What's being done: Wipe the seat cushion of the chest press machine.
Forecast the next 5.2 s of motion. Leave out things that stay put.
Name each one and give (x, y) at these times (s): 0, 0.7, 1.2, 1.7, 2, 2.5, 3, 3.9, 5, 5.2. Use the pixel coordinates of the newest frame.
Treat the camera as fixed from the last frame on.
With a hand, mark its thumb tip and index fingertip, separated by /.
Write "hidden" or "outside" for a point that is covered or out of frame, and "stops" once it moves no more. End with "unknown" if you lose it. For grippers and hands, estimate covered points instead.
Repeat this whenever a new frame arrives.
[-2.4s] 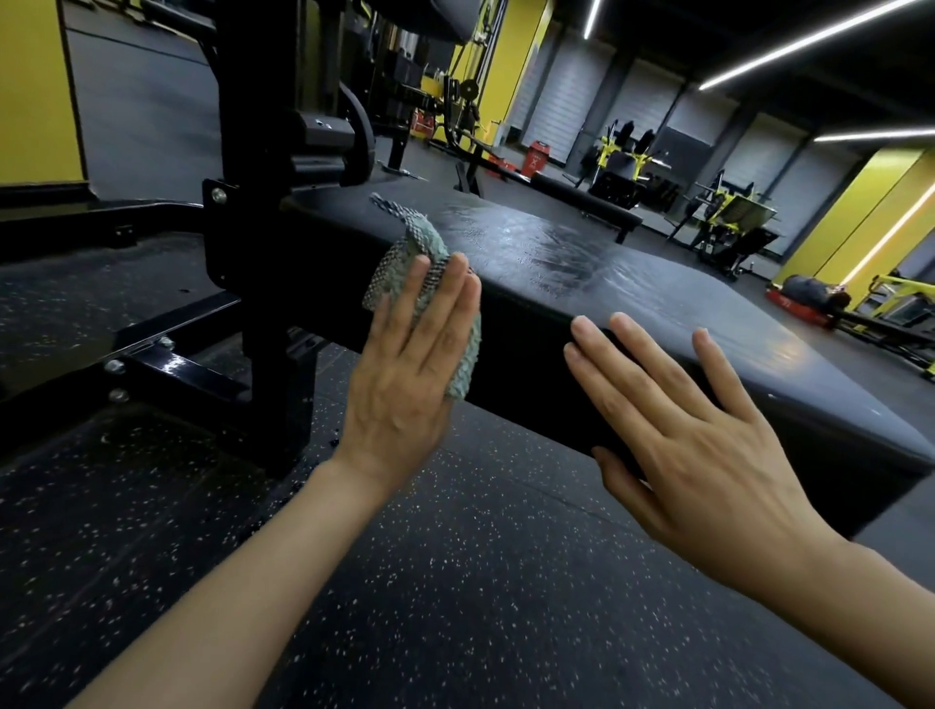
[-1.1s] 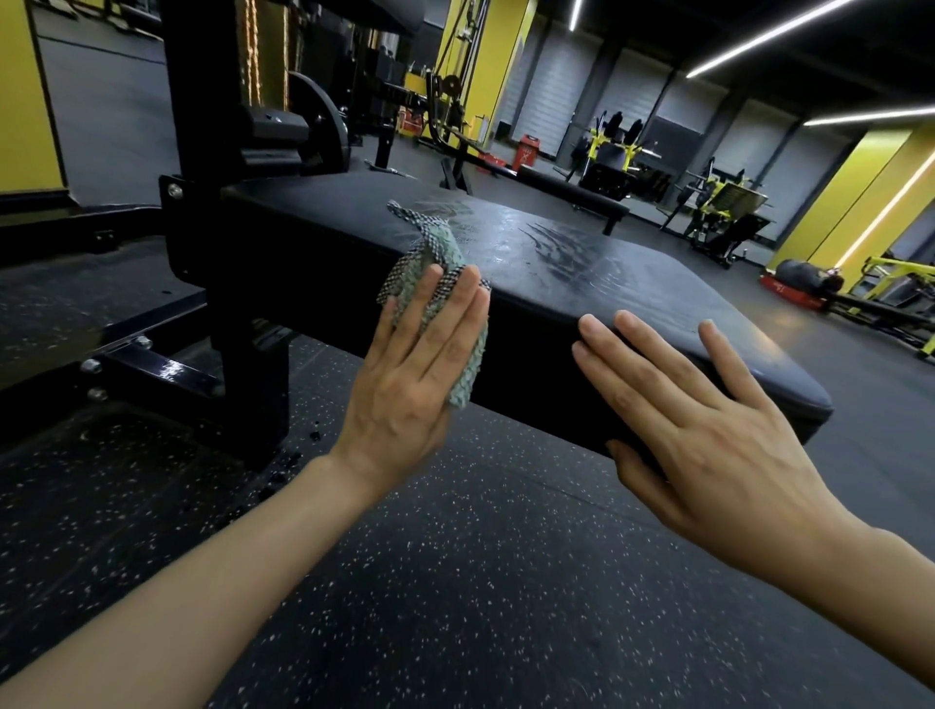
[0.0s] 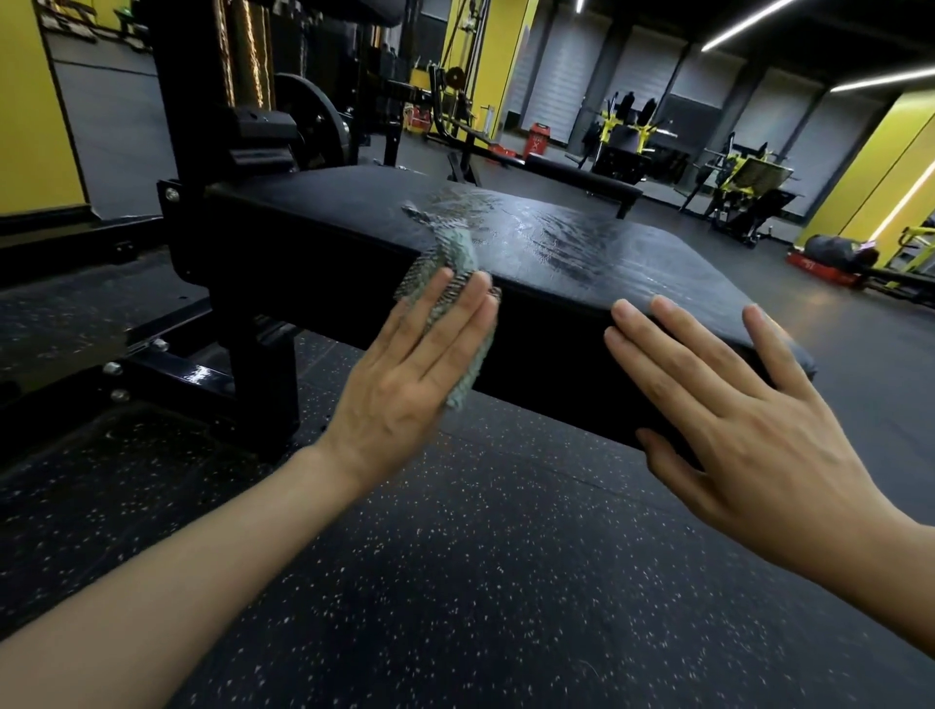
green knitted towel: (450, 292) (489, 323) (603, 358) (525, 325) (558, 343) (669, 368) (500, 314) (638, 357) (635, 361) (560, 349)
left hand: (435, 363)/(481, 289) (514, 387)/(532, 300) (614, 425)/(664, 354) (500, 391)/(561, 321) (575, 400)/(617, 333) (665, 429)/(729, 368) (436, 378)/(524, 314) (602, 409)/(674, 367) (597, 407)/(671, 373) (515, 395)/(596, 361)
right hand: (656, 418)/(624, 324) (692, 422)/(655, 328) (724, 431)/(698, 333) (723, 437)/(704, 334) (741, 440)/(721, 338) (775, 450)/(762, 345) (771, 453)/(764, 343) (769, 451)/(760, 342) (763, 453)/(756, 344) (762, 453)/(757, 343)

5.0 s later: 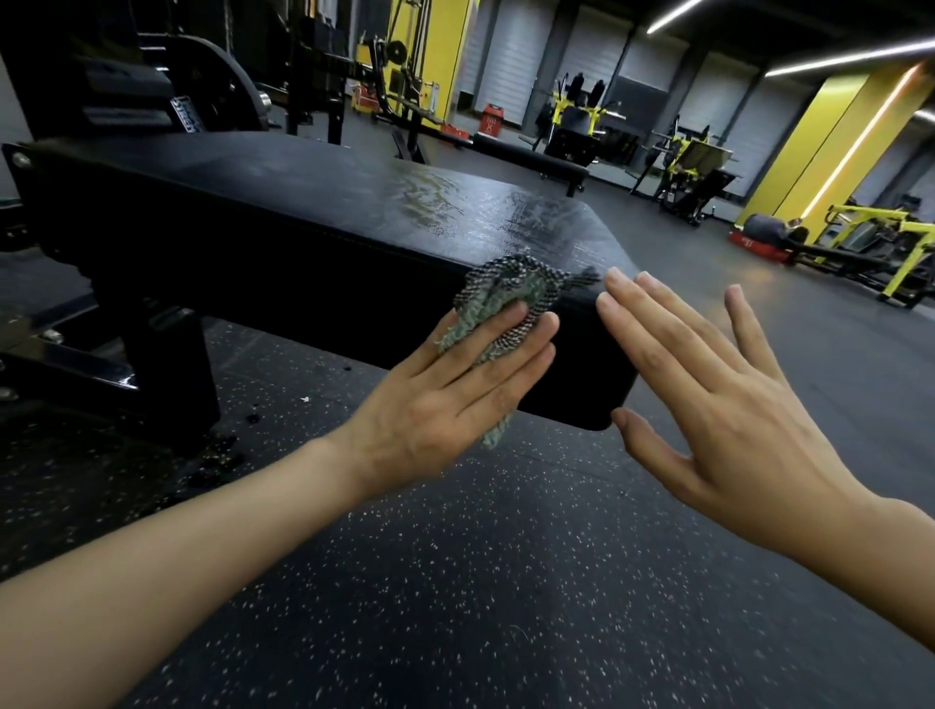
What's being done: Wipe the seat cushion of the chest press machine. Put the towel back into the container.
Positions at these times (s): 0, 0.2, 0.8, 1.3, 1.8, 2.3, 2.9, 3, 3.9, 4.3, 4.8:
green knitted towel: (504, 319) (431, 310) (488, 329) (616, 347) (681, 361) (791, 444) (743, 414) (760, 384) outside outside hidden
left hand: (472, 369)/(535, 329) (391, 362)/(463, 321) (469, 380)/(536, 329) (606, 402)/(658, 348) (680, 423)/(716, 368) (791, 402)/(807, 401) (781, 393)/(773, 383) (811, 352)/(772, 351) outside outside unknown
right hand: (622, 403)/(611, 295) (621, 403)/(612, 294) (635, 406)/(624, 297) (672, 406)/(674, 304) (718, 418)/(716, 321) (776, 449)/(761, 385) (758, 393)/(739, 386) (767, 363)/(751, 361) outside outside unknown

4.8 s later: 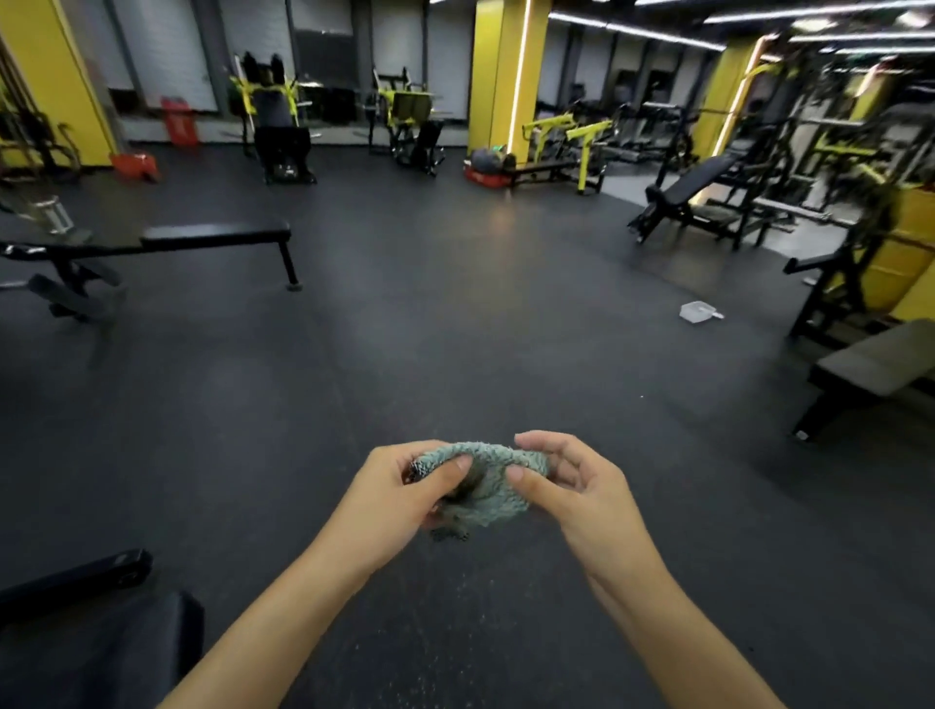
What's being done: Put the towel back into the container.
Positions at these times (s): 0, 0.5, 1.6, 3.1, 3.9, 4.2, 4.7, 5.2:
green knitted towel: (479, 482) (553, 474) (748, 274) (713, 176) (717, 166) (725, 164) (731, 185) (725, 226)
left hand: (466, 459)/(485, 465) (528, 415)/(542, 418) (727, 244)/(725, 246) (706, 166)/(708, 165) (713, 159)/(714, 158) (721, 158)/(721, 158) (727, 182)/(728, 181) (720, 225)/(722, 223)
right hand: (506, 476)/(511, 448) (609, 437)/(625, 435) (785, 257)/(790, 256) (731, 171)/(730, 170) (730, 163)/(729, 162) (736, 162)/(736, 159) (739, 187)/(739, 184) (732, 230)/(732, 227)

